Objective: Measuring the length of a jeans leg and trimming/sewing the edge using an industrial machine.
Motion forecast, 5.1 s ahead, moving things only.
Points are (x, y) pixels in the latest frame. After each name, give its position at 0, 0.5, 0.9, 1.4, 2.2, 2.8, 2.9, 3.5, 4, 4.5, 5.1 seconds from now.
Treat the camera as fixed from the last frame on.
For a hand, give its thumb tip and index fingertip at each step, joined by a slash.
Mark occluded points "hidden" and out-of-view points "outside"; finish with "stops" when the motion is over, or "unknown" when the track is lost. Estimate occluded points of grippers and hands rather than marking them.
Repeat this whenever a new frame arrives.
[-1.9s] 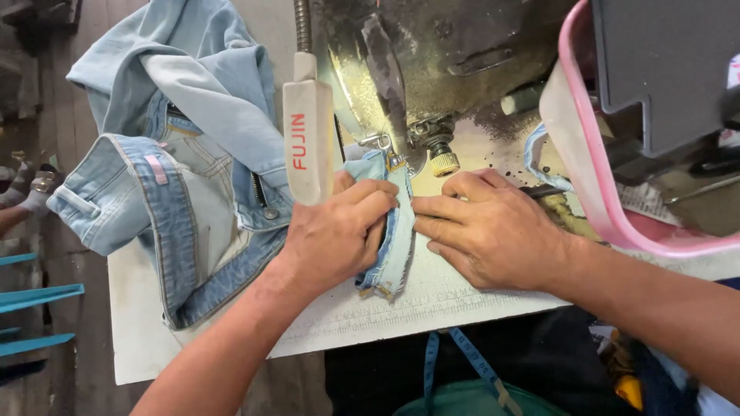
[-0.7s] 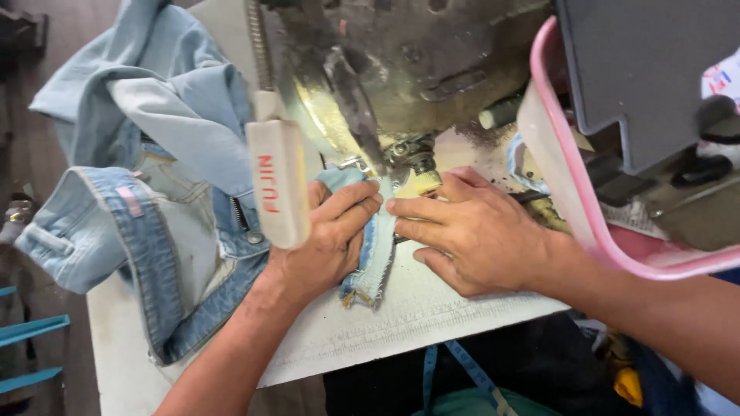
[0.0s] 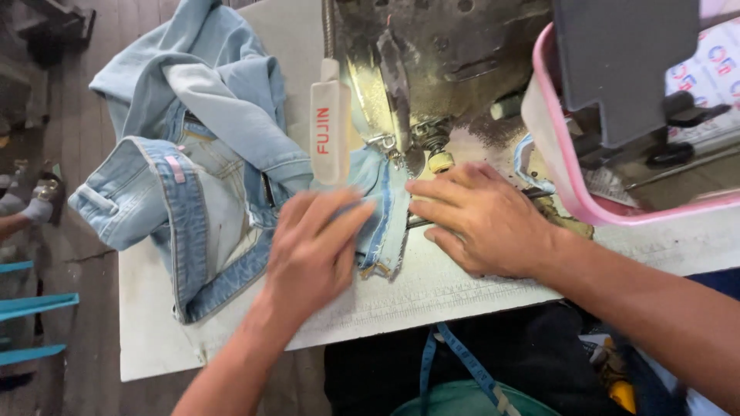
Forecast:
light blue jeans: (225, 156) (201, 179) (199, 189) (185, 199) (213, 180) (237, 163) (235, 159) (228, 169) (216, 163) (205, 145) (193, 140)
left hand: (350, 219)/(370, 207) (340, 274)/(346, 250) (340, 258)/(327, 265) (334, 240)/(332, 227) (383, 302)/(372, 306) (359, 219)/(374, 228) (366, 218)/(391, 220) (363, 222)/(393, 214) (371, 212)/(390, 192) (364, 171)/(352, 186) (353, 149)/(350, 143)
right hand: (428, 234)/(410, 208) (452, 330)/(439, 328) (419, 273)/(404, 260) (374, 243)/(358, 245) (411, 301)/(398, 305) (421, 295)/(409, 290) (422, 297)/(411, 292) (413, 289)/(408, 294) (405, 285)/(403, 292) (386, 240)/(388, 243) (393, 210)/(383, 203)

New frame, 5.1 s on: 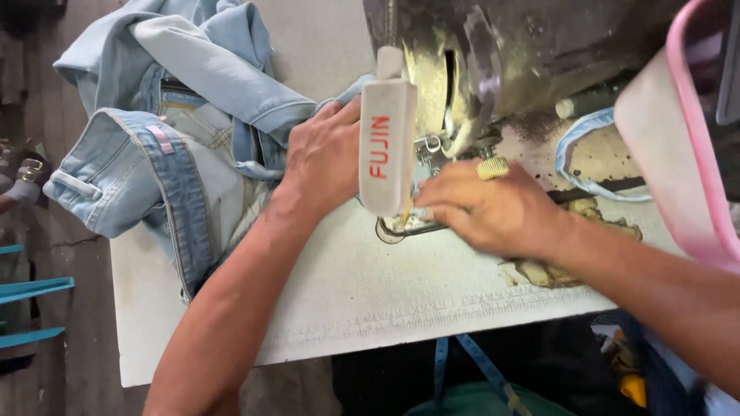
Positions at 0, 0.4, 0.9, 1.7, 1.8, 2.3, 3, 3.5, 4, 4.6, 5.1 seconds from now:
light blue jeans: (202, 127) (206, 144) (205, 146) (200, 146) (195, 141) (211, 146) (217, 136) (227, 131) (217, 135) (203, 135) (202, 127)
left hand: (381, 140)/(377, 133) (410, 183)/(380, 145) (414, 262)/(381, 264) (424, 238)/(435, 228) (395, 225)/(426, 220) (409, 218)/(416, 227) (403, 206)/(418, 209) (395, 205)/(422, 203) (393, 211)/(423, 199) (391, 187)/(376, 196) (385, 171)/(391, 172)
right hand: (426, 212)/(413, 203) (430, 184)/(438, 176) (413, 205)/(413, 202) (440, 259)/(439, 264) (442, 257)/(436, 261) (441, 259)/(436, 260) (444, 251)/(435, 250) (451, 242)/(435, 244) (448, 244)/(438, 245) (430, 213)/(423, 213) (430, 198)/(422, 201)

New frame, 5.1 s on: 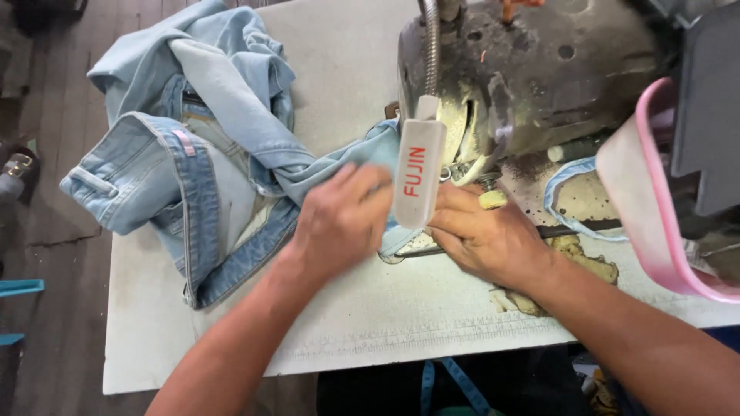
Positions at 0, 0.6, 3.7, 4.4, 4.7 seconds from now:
light blue jeans: (225, 144) (218, 157) (214, 149) (208, 163) (207, 169)
left hand: (390, 196)/(393, 198) (407, 262)/(402, 265) (384, 182)/(372, 167) (369, 232)/(372, 232) (368, 241)/(372, 238)

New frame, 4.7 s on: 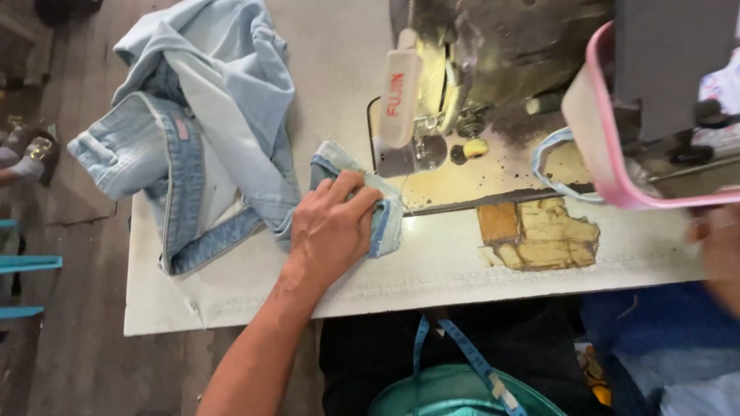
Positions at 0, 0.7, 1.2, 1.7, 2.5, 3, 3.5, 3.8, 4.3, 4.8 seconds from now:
light blue jeans: (225, 133) (232, 144) (229, 139) (237, 162) (227, 120) (234, 123) (166, 84) (229, 178) (278, 248) (288, 243)
red-handled thread snips: hidden (464, 198) (436, 190) hidden hidden hidden (694, 197) stops
left hand: (371, 201)/(376, 199) (369, 230)/(384, 231) (377, 226)/(384, 228) (103, 54)/(98, 5) outside outside (67, 165)/(90, 184) (282, 240)/(278, 201) (293, 187)/(309, 165) (249, 126)/(238, 134)
right hand: (678, 229)/(666, 217) (463, 209)/(469, 195) (433, 200)/(432, 188) (616, 299)/(605, 277) (329, 309)/(323, 311) unknown

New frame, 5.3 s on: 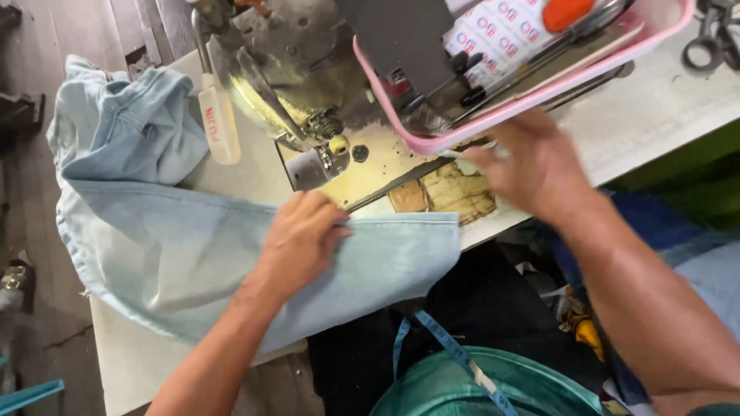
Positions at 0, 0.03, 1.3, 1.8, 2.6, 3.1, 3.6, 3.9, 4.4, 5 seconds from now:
light blue jeans: (173, 237) (177, 232) (188, 244) (188, 244) (188, 244) (188, 244) (188, 244) (188, 244) (180, 253) (173, 259)
cut denim hem loop: (462, 154) (479, 147) (425, 210) (415, 224) (412, 249) (394, 274) (396, 270) (394, 284) (387, 289) (375, 290)
left hand: (350, 236)/(344, 221) (337, 233)/(329, 227) (383, 193)/(386, 190) (372, 193)/(380, 181) (427, 260)/(409, 234) (412, 277)/(400, 251) (396, 268)/(395, 247) (380, 277)/(387, 260) (380, 293)/(385, 278) (358, 271)/(355, 272)
right hand: (466, 162)/(472, 129) (488, 148)/(495, 108) (461, 200)/(453, 193) (441, 230)/(444, 231) (429, 250)/(430, 238) (419, 267)/(422, 265) (420, 261)/(422, 253) (432, 232)/(434, 230) (406, 229)/(416, 232) (390, 269)/(387, 259)

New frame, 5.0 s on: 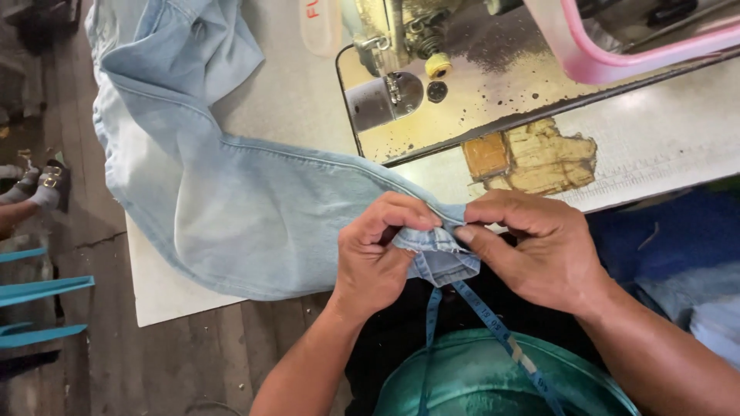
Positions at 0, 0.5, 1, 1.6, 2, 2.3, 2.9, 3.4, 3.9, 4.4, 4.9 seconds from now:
light blue jeans: (225, 173) (245, 168) (223, 162) (211, 158) (210, 157) (214, 156) (194, 156) (172, 143) (161, 141) (141, 168) (156, 157)
cut denim hem loop: (437, 252) (438, 244) (449, 256) (424, 255) (436, 254) (438, 257) (460, 245) (442, 153) (397, 158) (397, 178) (443, 211)
left hand: (428, 228)/(429, 228) (434, 235)/(434, 222) (414, 275)/(422, 276) (399, 256)/(419, 235) (421, 265)/(404, 258) (398, 253)/(390, 264) (424, 236)/(450, 228) (359, 185)/(374, 162) (331, 159)/(338, 139) (331, 137)/(337, 132) (415, 197)/(427, 179)
right hand: (463, 231)/(461, 220) (460, 241)/(457, 224) (462, 216)/(459, 207) (430, 262)/(418, 255) (436, 249)/(428, 253) (458, 248)/(429, 252) (477, 221)/(478, 212) (442, 339)/(439, 265) (463, 235)/(444, 148) (440, 297)/(461, 246) (461, 239)/(431, 222)

